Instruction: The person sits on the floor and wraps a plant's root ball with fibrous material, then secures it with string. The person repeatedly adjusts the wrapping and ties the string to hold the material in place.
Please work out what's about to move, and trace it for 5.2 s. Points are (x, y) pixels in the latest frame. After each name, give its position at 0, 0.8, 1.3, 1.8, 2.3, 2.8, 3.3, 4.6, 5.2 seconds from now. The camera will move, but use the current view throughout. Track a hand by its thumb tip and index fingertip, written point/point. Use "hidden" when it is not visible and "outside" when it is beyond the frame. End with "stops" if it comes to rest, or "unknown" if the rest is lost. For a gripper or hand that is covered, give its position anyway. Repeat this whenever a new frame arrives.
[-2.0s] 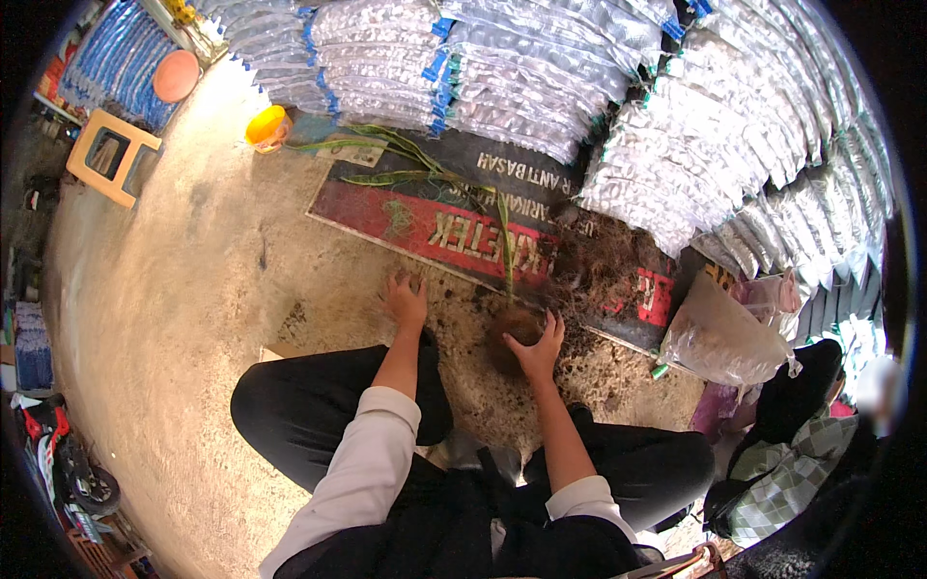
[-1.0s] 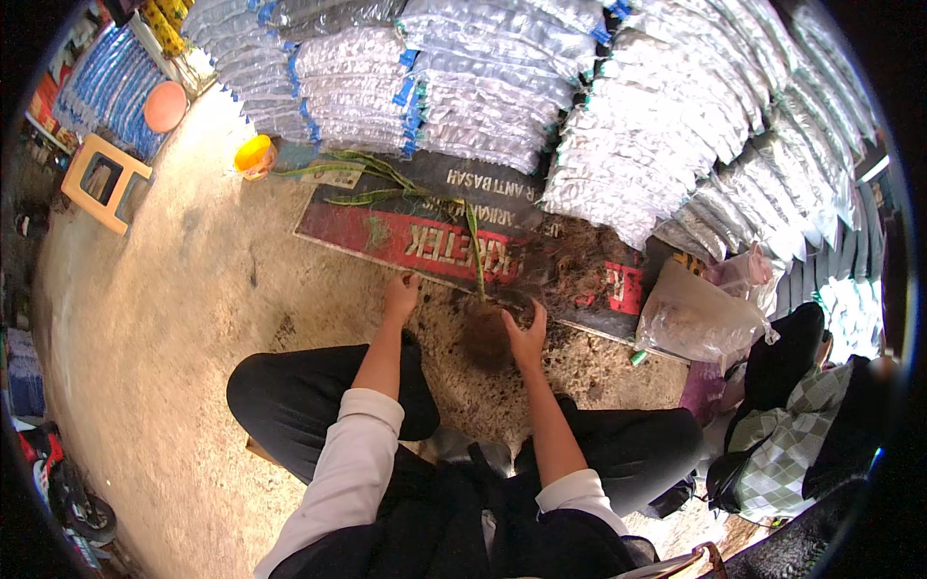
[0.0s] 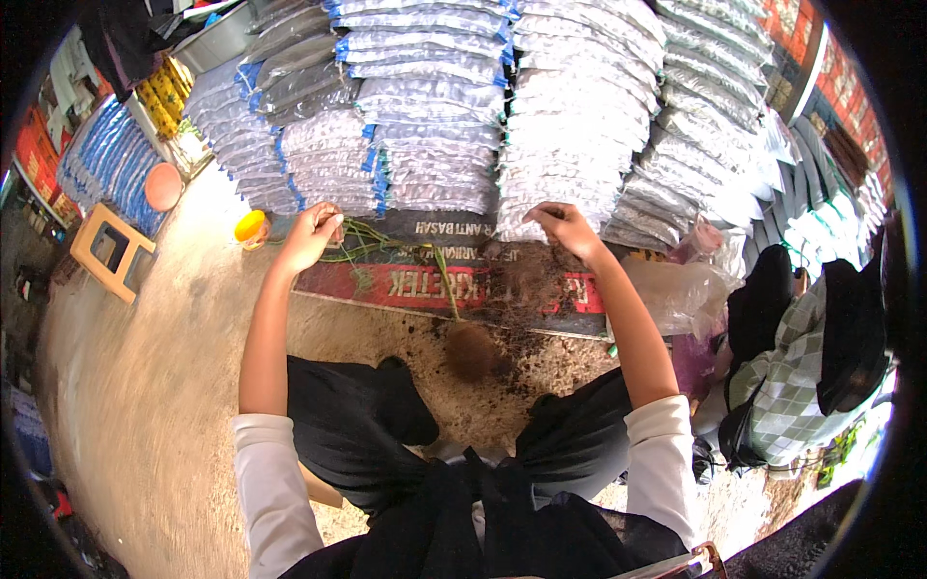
short piece of thin string: (432, 217) (511, 248) (542, 240) hidden hidden hidden hidden hidden hidden
tangled green string: (408, 255) (408, 255) (408, 255) (408, 255) (408, 255) (408, 255) (399, 261) (362, 156) (415, 172)
left hand: (341, 216)/(341, 220) (492, 234)/(496, 232) (436, 216)/(439, 210) (331, 282)/(329, 272) (332, 332)/(325, 327) (352, 309)/(347, 306) (401, 282)/(390, 275) (355, 158)/(345, 154) (389, 156)/(384, 148)
right hand: (533, 213)/(526, 221) (524, 250)/(523, 249) (583, 232)/(576, 233) (603, 234)/(599, 233) (548, 248)/(544, 245) (535, 260)/(532, 257) (538, 276)/(534, 269) (515, 246)/(509, 243) (441, 193)/(439, 190)

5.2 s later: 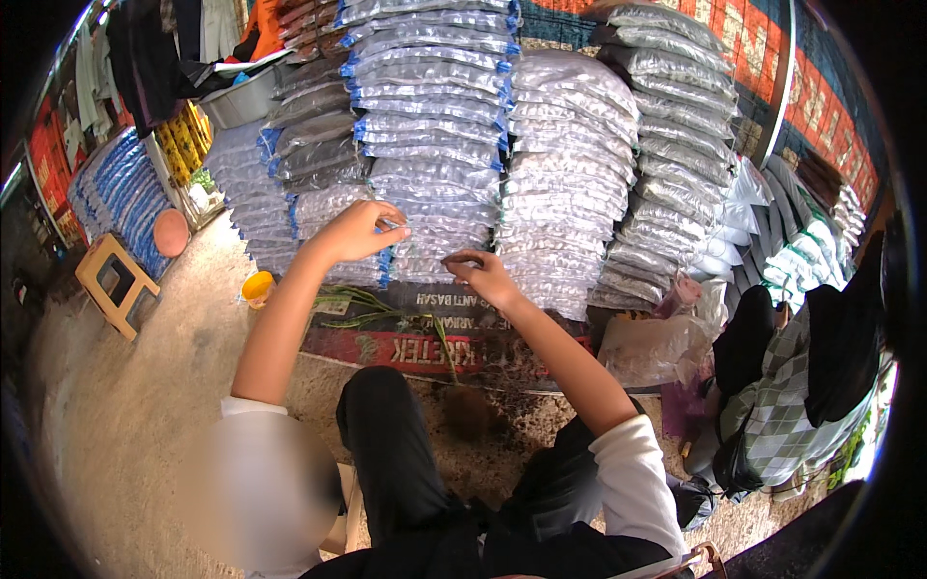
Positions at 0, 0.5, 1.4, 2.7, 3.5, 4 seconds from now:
tangled green string: (426, 248) (369, 248) (377, 248) (492, 261) (528, 304) (526, 302)
left hand: (408, 234)/(402, 226) (345, 255)/(338, 248) (324, 264)/(319, 264) (501, 285)/(499, 273) (525, 292)/(528, 297) (507, 280)/(507, 282)
right hand: (449, 267)/(446, 264) (398, 241)/(402, 241) (441, 223)/(447, 223) (499, 244)/(495, 243) (530, 309)/(533, 299) (562, 286)/(560, 287)

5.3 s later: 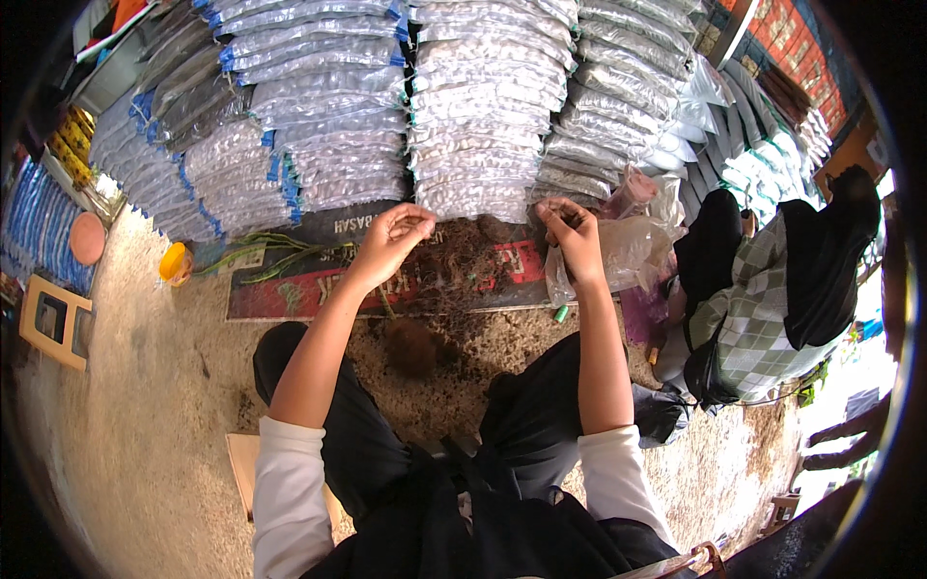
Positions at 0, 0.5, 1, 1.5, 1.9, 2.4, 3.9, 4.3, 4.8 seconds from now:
tangled green string: (485, 220) (498, 226) (411, 271) (418, 258) (456, 235) (463, 240) (450, 232) (455, 239) (441, 227)
left hand: (435, 227)/(439, 223) (456, 243)/(466, 250) (395, 193)/(417, 186) (390, 256)/(373, 257) (444, 236)/(436, 225) (457, 248)/(452, 233) (437, 230)/(436, 228) (444, 240)/(440, 237) (424, 227)/(417, 224)
right hand: (536, 214)/(532, 215) (567, 200)/(569, 195) (424, 290)/(424, 270) (453, 235)/(438, 235) (489, 207)/(459, 209) (494, 205)/(460, 209) (485, 226)/(491, 213) (475, 240)/(478, 224) (524, 209)/(526, 198)

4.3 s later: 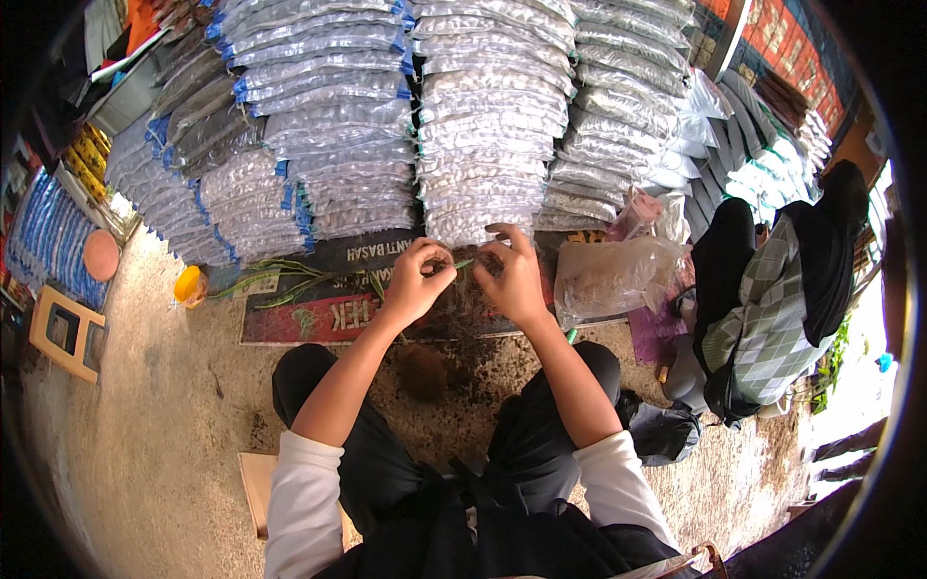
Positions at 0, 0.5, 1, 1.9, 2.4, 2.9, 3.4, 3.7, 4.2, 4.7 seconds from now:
left hand: (452, 267)/(448, 265) (432, 255)/(426, 253) (436, 259)/(433, 256) (443, 256)/(439, 255) (455, 260)/(453, 256) (446, 255)/(441, 252) (431, 235)/(430, 226) (458, 259)/(455, 252) (463, 262)/(461, 260) (458, 259)/(451, 255)
right hand: (482, 267)/(484, 251) (527, 235)/(529, 225) (475, 270)/(475, 258) (478, 256)/(475, 255) (478, 253)/(469, 254) (482, 252)/(476, 250) (489, 244)/(485, 246) (477, 254)/(473, 253) (481, 257)/(475, 254) (494, 242)/(490, 243)

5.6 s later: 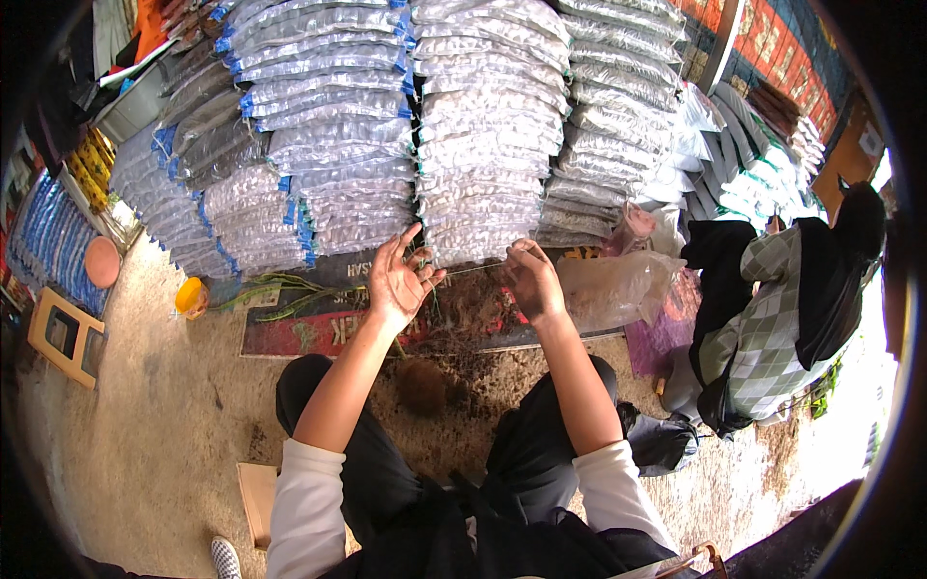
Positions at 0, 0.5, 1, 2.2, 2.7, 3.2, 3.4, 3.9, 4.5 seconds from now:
tangled green string: (456, 271) (455, 297) (477, 275) (437, 276) (450, 284) (447, 276) (451, 286) (469, 261) (497, 280)
left hand: (392, 239)/(418, 229) (407, 243)/(437, 235) (456, 279)/(455, 248) (403, 258)/(394, 249) (445, 282)/(440, 278) (433, 277)/(433, 272) (442, 281)/(443, 275) (410, 270)/(404, 268) (490, 287)/(483, 279)
right hand: (516, 250)/(520, 248) (503, 256)/(502, 247) (535, 246)/(538, 237) (465, 273)/(468, 269) (460, 283)/(460, 280) (469, 277)/(470, 268) (459, 287)/(464, 275) (523, 248)/(531, 244) (503, 274)/(506, 271)

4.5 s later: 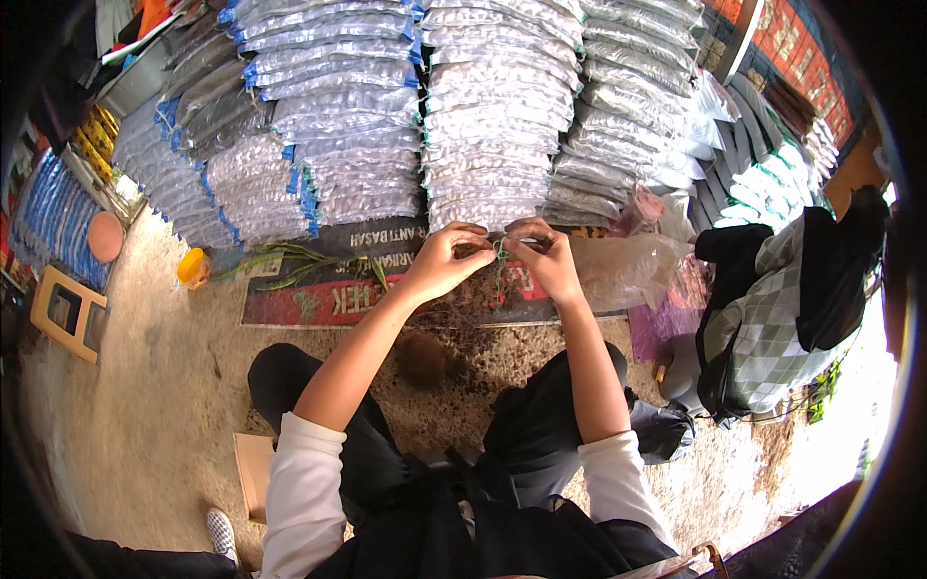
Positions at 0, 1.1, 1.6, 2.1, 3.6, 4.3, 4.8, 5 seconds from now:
tangled green string: (500, 252) (475, 291) (471, 292) (478, 291) (477, 262) (468, 260) (468, 276) (468, 280)
left hand: (492, 258)/(486, 250) (468, 276)/(467, 270) (446, 269)/(455, 265) (472, 284)/(473, 283) (407, 270)/(414, 266) (337, 271)/(343, 275) (298, 284)/(296, 288) (287, 279)/(289, 286)
right hand: (507, 246)/(510, 243) (488, 279)/(491, 268) (484, 294)/(486, 281) (488, 294)/(489, 280) (505, 260)/(504, 260) (597, 233)/(596, 229) (642, 227)/(642, 228) (637, 255)/(634, 241)

